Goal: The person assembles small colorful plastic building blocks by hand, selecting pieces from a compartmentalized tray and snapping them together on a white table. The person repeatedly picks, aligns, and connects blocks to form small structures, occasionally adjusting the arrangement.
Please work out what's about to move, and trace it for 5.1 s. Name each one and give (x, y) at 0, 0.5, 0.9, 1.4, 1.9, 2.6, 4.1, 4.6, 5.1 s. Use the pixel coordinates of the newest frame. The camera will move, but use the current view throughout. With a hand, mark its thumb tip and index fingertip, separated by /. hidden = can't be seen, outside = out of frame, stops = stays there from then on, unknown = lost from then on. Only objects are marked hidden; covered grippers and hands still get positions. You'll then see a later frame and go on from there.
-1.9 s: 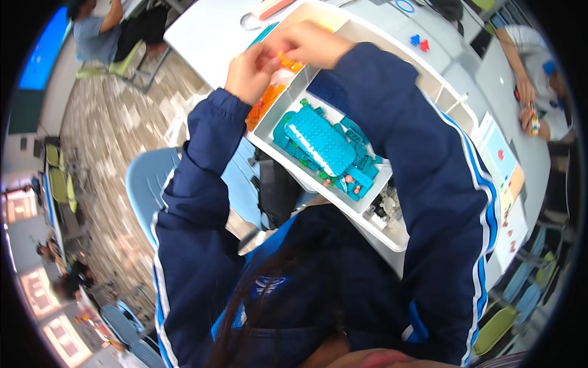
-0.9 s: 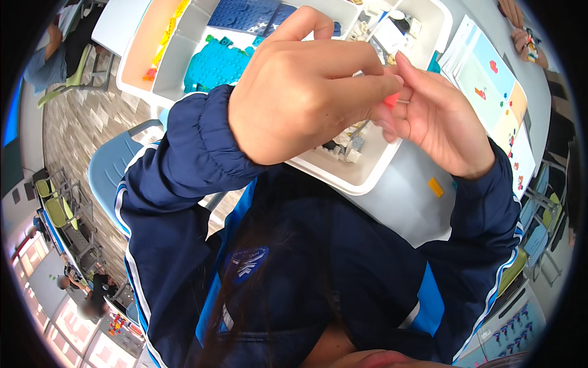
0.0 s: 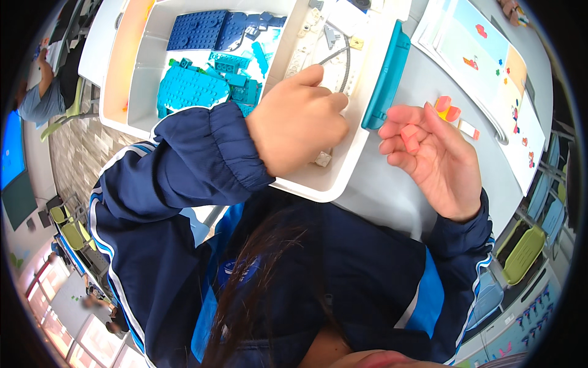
small coral pink brick: (413, 144) (382, 165) (394, 158) (394, 157) (394, 158) (390, 161) (384, 164) (382, 164) (425, 193)
small coral pink brick: (409, 132) (375, 158) (387, 147) (389, 146) (388, 147) (384, 150) (375, 154) (375, 153) (422, 185)
tiny white brick: hidden (386, 151) (396, 141) (397, 143) (397, 145) (394, 149) (389, 154) (388, 155) (438, 191)
left hand: (324, 129)/(323, 124) (341, 155)/(380, 141) (293, 135)/(306, 134) (296, 132)/(303, 120) (317, 129)/(312, 124) (302, 153)/(319, 141) (311, 14)/(310, 6) (314, 28)/(313, 19) (387, 185)/(407, 194)
right hand: (440, 101)/(390, 113) (416, 121)/(353, 128) (430, 109)/(365, 121) (427, 111)/(366, 123) (426, 113)/(366, 125) (417, 119)/(360, 130) (397, 131)/(351, 137) (397, 132)/(350, 135) (457, 169)/(413, 154)

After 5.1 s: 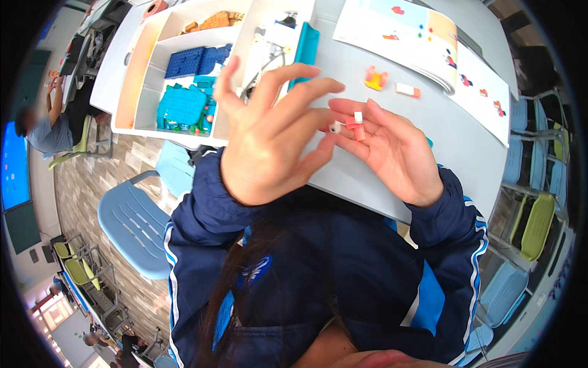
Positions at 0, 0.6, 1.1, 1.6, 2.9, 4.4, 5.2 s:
yellow rectangular building plate: hidden (389, 128) (389, 128) (389, 128) (396, 140) (397, 149) (398, 149)
small coral pink brick: (359, 133) (390, 149) (398, 152) (401, 159) hidden (423, 148) (425, 150)
small coral pink brick: (352, 126) hidden hidden (395, 153) (395, 152) (415, 139) (415, 139)
tiny white brick: (358, 117) (385, 147) (382, 146) (382, 146) (382, 146) hidden hidden
tiny white brick: (335, 128) (370, 151) (376, 150) hidden (379, 152) stops
left hand: (318, 132)/(328, 125) (362, 156)/(362, 149) (366, 158)/(372, 147) (365, 160)/(381, 147) (376, 162)/(387, 136) (377, 172)/(389, 159) (377, 168)/(390, 159)
right hand: (375, 100)/(335, 104) (385, 153)/(381, 132) (392, 160)/(394, 141) (403, 169)/(407, 158) (400, 163)/(402, 150) (426, 153)/(425, 141) (424, 155)/(426, 143)

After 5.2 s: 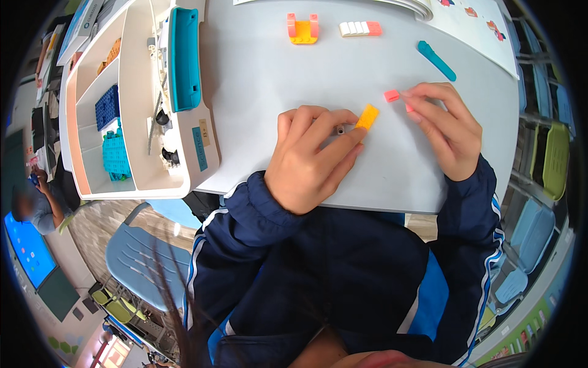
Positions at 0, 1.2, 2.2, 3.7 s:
yellow rectangular building plate: (367, 118) (376, 120) (370, 130) (376, 135)
small coral pink brick: (410, 108) (381, 107) (369, 111) (374, 119)
tiny white brick: hidden hidden (349, 131) (378, 127)
left hand: (348, 148)/(361, 133) (355, 153)/(372, 135) (330, 144)/(344, 135) (369, 151)/(371, 118)
right hand: (410, 114)/(409, 98) (394, 116)/(389, 104) (379, 139)/(378, 125) (382, 136)/(388, 133)

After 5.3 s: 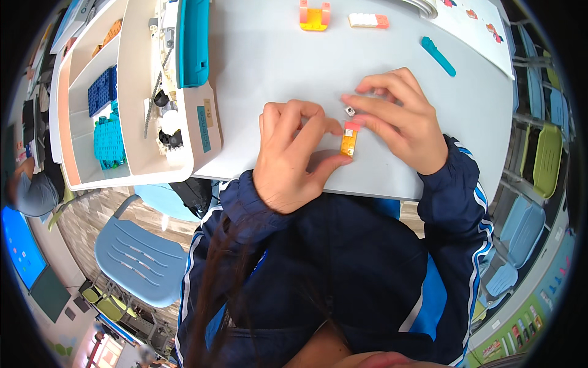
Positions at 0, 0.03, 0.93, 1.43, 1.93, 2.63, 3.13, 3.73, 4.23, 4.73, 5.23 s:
yellow rectangular building plate: (348, 142) (348, 143) (343, 107) (343, 108) (341, 105) (364, 81) (369, 86) (376, 87) stops
small coral pink brick: (352, 126) (351, 128) (358, 99) (359, 99) (358, 94) (374, 69) (375, 72) (384, 72) stops
small coral pink brick: (395, 77) (395, 77) (395, 77) (395, 77) (395, 77) (399, 72) (404, 74) (408, 108) (401, 112) (393, 97) (379, 84)
tiny white brick: (349, 132) (348, 134) (353, 102) (355, 100) (351, 96) (368, 72) (371, 76) (379, 76) stops
tiny white brick: (350, 110) (350, 112) (366, 103) (356, 106) (354, 100) (376, 77) (378, 79) (385, 79) stops
left hand: (338, 156)/(347, 127) (334, 157)/(344, 132) (331, 128)/(347, 113) (332, 128)/(349, 112) (326, 131)/(350, 112) (356, 113)/(370, 86) (353, 123)/(371, 99) (354, 126)/(376, 101) (357, 127)/(375, 101) stops
right hand: (365, 114)/(356, 95) (363, 116)/(352, 98) (378, 108)/(367, 98) (375, 112)/(366, 106) (378, 111)/(365, 97) (402, 78)/(401, 66) (410, 83)/(405, 67) (405, 92)/(401, 75) (401, 117)/(411, 103) (401, 105)/(405, 96) (390, 89)/(393, 82)

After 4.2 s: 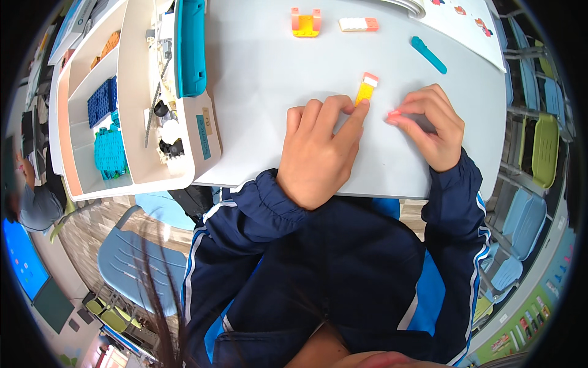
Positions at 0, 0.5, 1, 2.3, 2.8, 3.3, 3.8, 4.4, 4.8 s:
yellow rectangular building plate: (366, 91) (366, 91) (364, 94) (364, 98) (364, 97) (365, 95) (359, 87) (351, 81) (345, 73)
small coral pink brick: (370, 76) (371, 76) (370, 76) (370, 81) (373, 79) (376, 77) (369, 72) (358, 64) (355, 55)
small coral pink brick: (393, 115) (384, 101) (369, 89) (367, 91) (373, 92) (369, 88) (363, 81) (353, 75) (358, 59)
tiny white brick: (367, 80) (367, 81) (367, 81) (367, 85) (369, 82) (371, 80) (364, 75) (354, 68) (362, 55)
tiny white brick: (373, 83) (374, 83) (374, 83) (373, 87) (375, 85) (376, 84) (369, 79) (359, 70) (365, 59)
left hand: (351, 133)/(367, 106) (352, 133)/(368, 106) (352, 134)/(367, 106) (349, 134)/(367, 109) (348, 134)/(365, 108) (349, 135)/(366, 107) (346, 132)/(357, 99) (345, 131)/(349, 92) (343, 126)/(349, 83)
right hand: (394, 120)/(402, 106) (393, 108)/(396, 99) (381, 94)/(383, 86) (374, 95)/(365, 74) (382, 89)/(371, 81) (385, 104)/(375, 90) (376, 102)/(372, 80) (373, 96)/(361, 75) (361, 74)/(346, 55)

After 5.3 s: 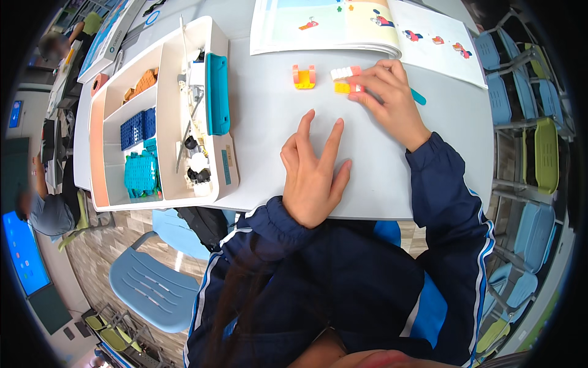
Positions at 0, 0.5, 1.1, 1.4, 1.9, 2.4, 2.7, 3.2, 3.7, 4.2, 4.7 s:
small coral pink brick: (351, 93) (358, 85) stops
large dark blue building plate: (132, 130) (132, 130) (132, 130) (132, 130) (132, 130) (132, 130) (132, 130) (132, 130) (132, 130) (145, 125) (136, 121)
left hand: (340, 164)/(344, 125) (340, 164)/(342, 126) (339, 166)/(343, 142) (345, 179)/(351, 158) (341, 182)/(348, 162) (340, 183)/(349, 166) (342, 183)/(350, 165) (333, 199)/(347, 189) (153, 206)/(135, 188) (143, 144)/(138, 112) (142, 136)/(124, 115)
right hand: (354, 97)/(351, 82) (351, 92)/(350, 77) (340, 123)/(331, 114) (344, 128)/(346, 123) (374, 71)/(385, 43) (361, 80)/(367, 52) (364, 78)/(368, 50) (383, 70)/(381, 39) (342, 123)/(318, 105) (322, 150)/(296, 147) (329, 150)/(309, 144)

